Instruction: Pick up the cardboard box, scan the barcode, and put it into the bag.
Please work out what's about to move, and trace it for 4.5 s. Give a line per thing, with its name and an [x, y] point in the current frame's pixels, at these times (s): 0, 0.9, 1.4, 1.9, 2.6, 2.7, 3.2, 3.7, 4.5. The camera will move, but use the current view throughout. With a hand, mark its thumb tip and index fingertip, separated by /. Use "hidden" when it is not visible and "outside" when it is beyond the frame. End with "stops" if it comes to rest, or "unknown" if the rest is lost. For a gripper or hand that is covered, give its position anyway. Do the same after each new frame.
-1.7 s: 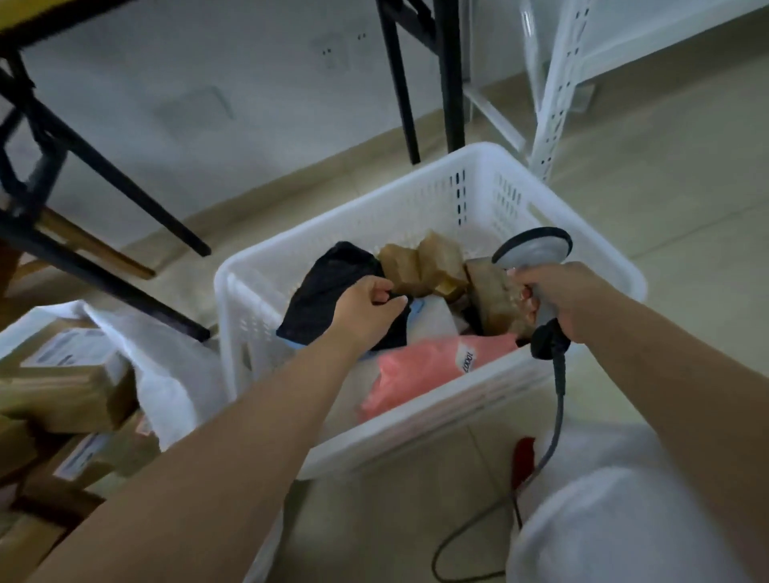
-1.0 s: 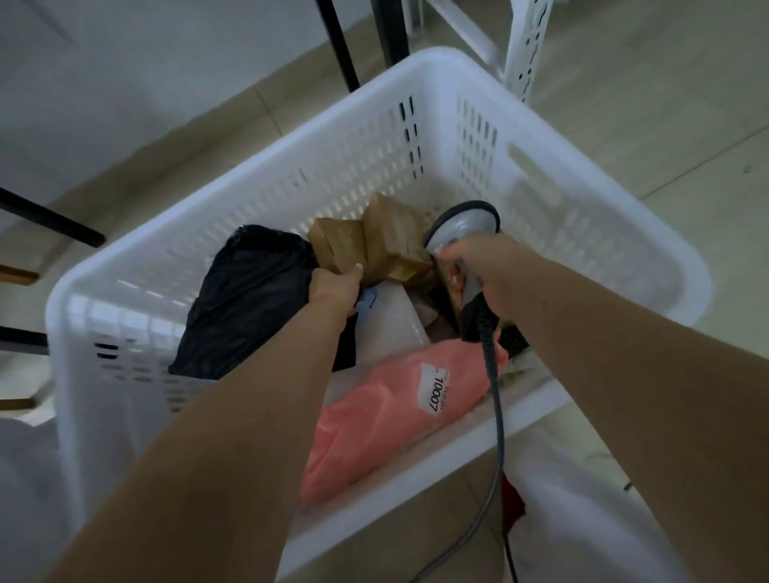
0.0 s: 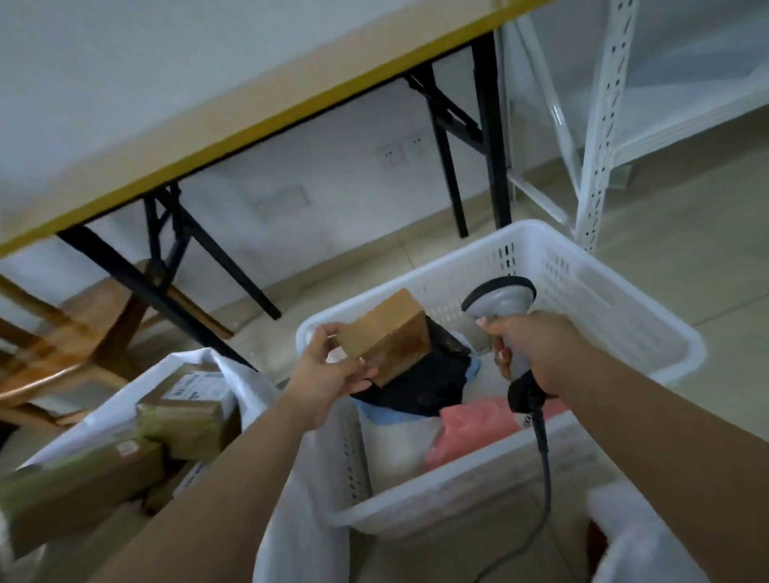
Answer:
gray handheld barcode scanner: [506, 315] [5, 235] outside hidden hidden hidden outside outside [230, 421]
flat cardboard box with pink sticker: [386, 337] outside outside outside outside outside outside outside [9, 542]
left hand: [365, 362]/[355, 334] outside outside outside outside outside outside outside outside
right hand: [470, 325]/[490, 337] outside/[7, 324] outside unknown

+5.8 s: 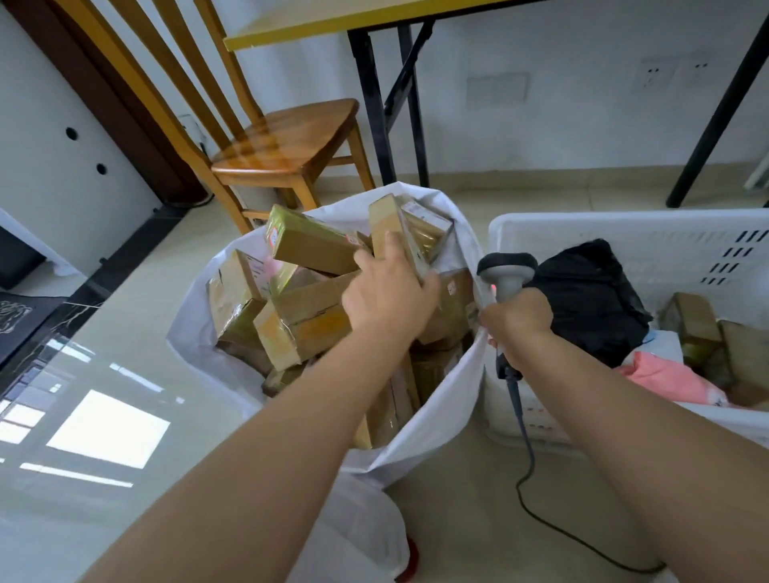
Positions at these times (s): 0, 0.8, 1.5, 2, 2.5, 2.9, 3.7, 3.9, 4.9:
gray handheld barcode scanner: [508, 284] [628, 285] outside outside outside outside outside outside outside
flat cardboard box with pink sticker: [399, 246] [421, 300] stops
bulky tape-wrapped cardboard box: [745, 358] [745, 358] [745, 358] [747, 363] [749, 367] [746, 326] [671, 243] [667, 164] [555, 116]
left hand: [431, 263]/[391, 225] [521, 293]/[488, 259] [750, 329]/[722, 309] unknown
right hand: [488, 315]/[499, 308] [577, 306]/[591, 319] outside outside outside outside outside outside outside

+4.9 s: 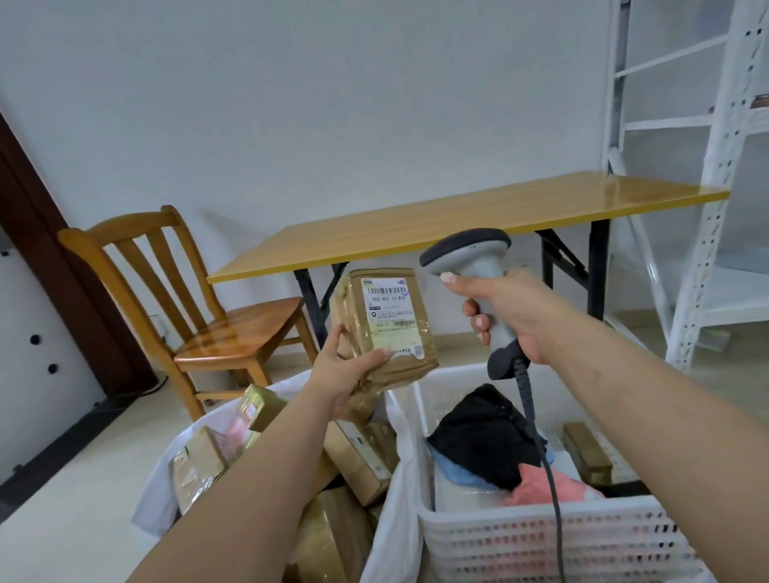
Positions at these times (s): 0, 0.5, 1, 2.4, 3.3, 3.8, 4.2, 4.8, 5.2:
gray handheld barcode scanner: [479, 268] [467, 255] [455, 257] [313, 395] [402, 372] [535, 380] [671, 416] [656, 436] [659, 439]
bulky tape-wrapped cardboard box: [383, 327] [357, 335] [344, 340] [186, 464] [246, 422] [257, 423] stops
left hand: [391, 352]/[350, 324] [368, 356]/[331, 330] [355, 361]/[316, 335] [180, 469]/[149, 487] [264, 412]/[236, 388] [426, 397]/[407, 361] [560, 425]/[545, 390] [609, 463]/[600, 441] [611, 469]/[597, 464]
right hand: [439, 281]/[453, 293] [425, 273]/[441, 285] [414, 276]/[433, 284] [289, 412]/[298, 422] [378, 383]/[383, 392] [509, 387]/[515, 394] [643, 421]/[651, 426] [634, 433]/[638, 444] [639, 436]/[643, 448]

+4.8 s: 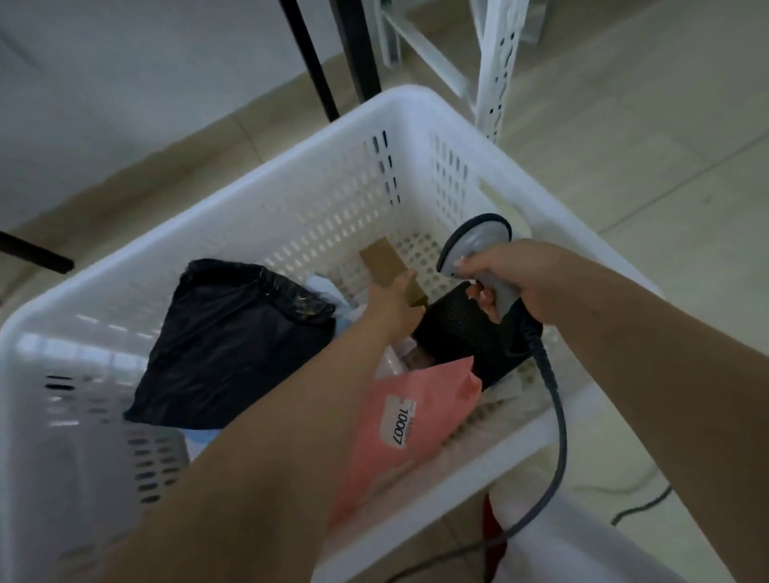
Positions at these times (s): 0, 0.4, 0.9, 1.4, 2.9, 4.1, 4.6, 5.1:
gray handheld barcode scanner: [483, 258] [488, 257] [482, 230] hidden hidden hidden hidden hidden
small narrow cardboard box: [392, 272] [387, 278] [352, 268] hidden hidden hidden hidden hidden
left hand: [425, 304]/[412, 267] [431, 298]/[416, 291] [322, 295]/[329, 285] unknown
right hand: [450, 268]/[459, 278] [459, 267]/[466, 278] [441, 254]/[447, 259] unknown

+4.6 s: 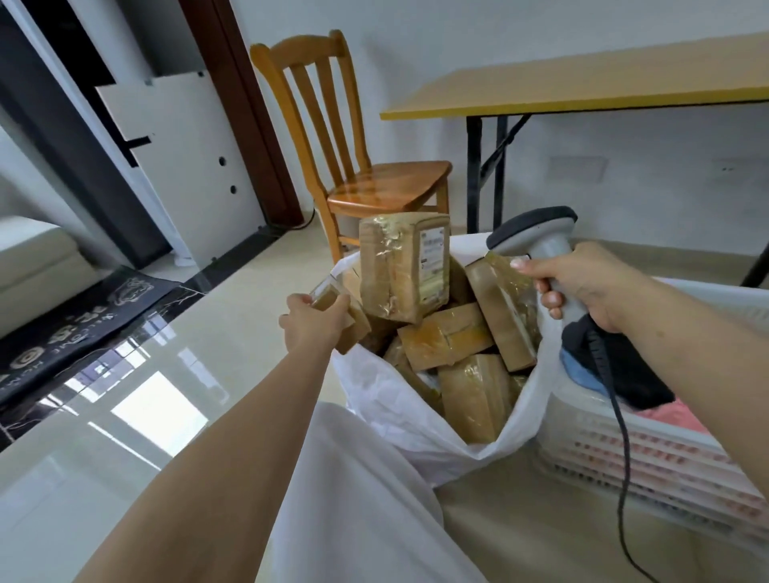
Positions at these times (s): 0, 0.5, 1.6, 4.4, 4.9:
gray handheld barcode scanner: [543, 244] [527, 259] [582, 312] [546, 372] [580, 349]
small narrow cardboard box: [340, 314] [354, 346] [384, 326] [358, 313] [358, 313]
large white woven bag: [439, 361] [439, 361] [439, 361] [427, 341] [430, 354]
left hand: [346, 290]/[312, 299] [366, 310]/[346, 321] [376, 317]/[371, 324] [398, 383]/[392, 386] [376, 368]/[365, 384]
right hand: [508, 265]/[521, 274] [496, 280]/[509, 287] [550, 331]/[558, 345] [524, 388]/[536, 397] [553, 374]/[569, 378]

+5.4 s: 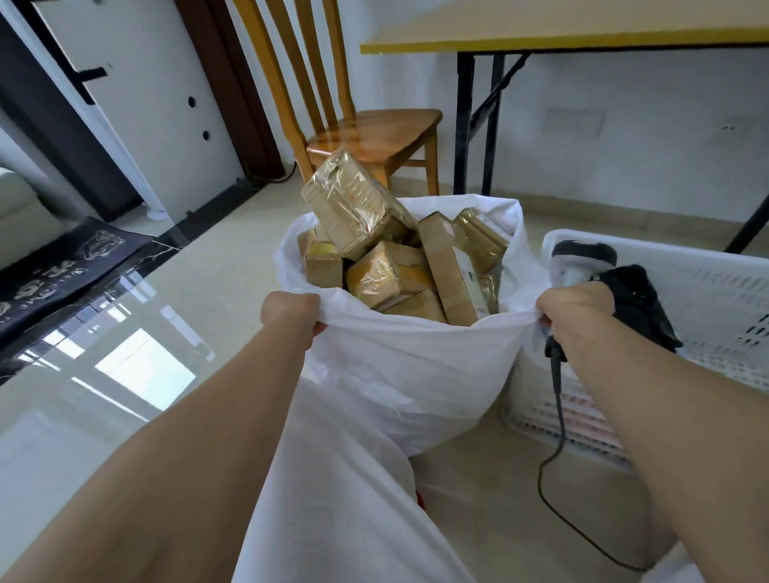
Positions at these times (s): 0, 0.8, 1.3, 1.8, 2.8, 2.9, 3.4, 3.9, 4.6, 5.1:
gray handheld barcode scanner: [578, 269] [567, 256] [561, 233] [556, 213] [539, 198] [534, 200] [533, 192] [579, 138] [519, 118] [485, 181]
large white woven bag: [411, 319] [408, 324] [410, 318] [411, 314] [410, 313] [410, 312] [409, 314] [395, 287] [402, 264] [402, 254]
left hand: [317, 304]/[311, 303] [299, 253]/[295, 291] unknown
right hand: [535, 310]/[567, 303] [531, 268]/[557, 286] unknown

